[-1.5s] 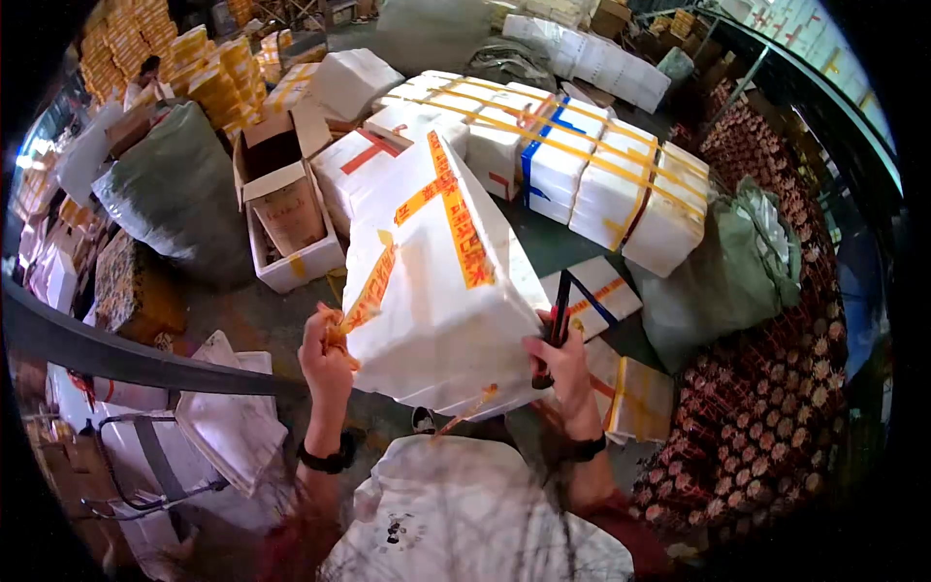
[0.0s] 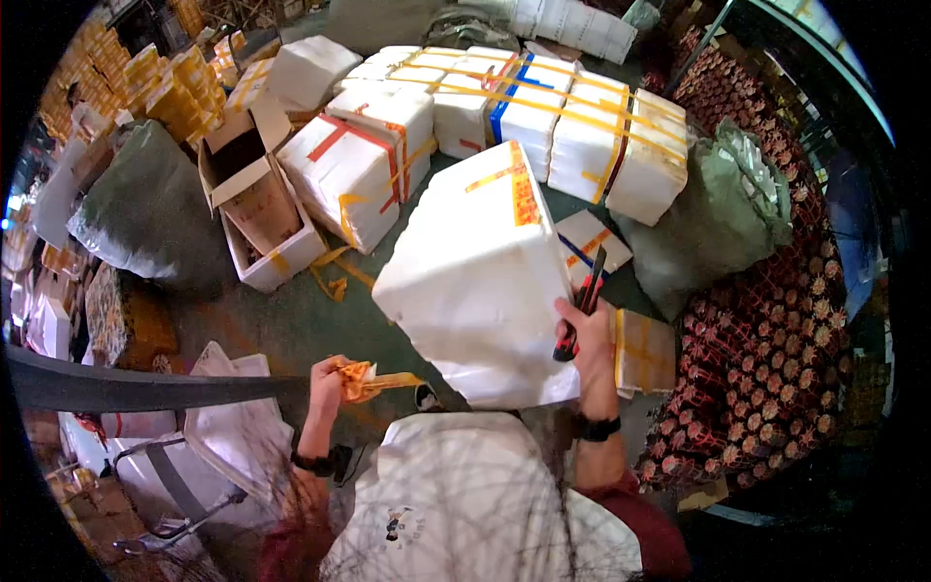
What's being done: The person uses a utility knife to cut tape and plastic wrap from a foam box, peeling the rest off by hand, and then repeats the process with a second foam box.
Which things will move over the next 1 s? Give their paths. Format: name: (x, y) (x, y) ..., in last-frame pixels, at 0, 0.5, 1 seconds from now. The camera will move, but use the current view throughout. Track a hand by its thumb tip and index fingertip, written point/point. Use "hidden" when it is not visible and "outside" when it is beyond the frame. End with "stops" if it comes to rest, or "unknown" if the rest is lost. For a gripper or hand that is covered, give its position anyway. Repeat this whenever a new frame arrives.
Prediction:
crumpled orange packing tape: (365, 380) (361, 355) (358, 400)
left hand: (343, 378)/(354, 369) (338, 361)/(336, 339) (330, 395)/(331, 382)
right hand: (555, 301)/(561, 286) (561, 325)/(569, 303) (552, 317)/(561, 295)

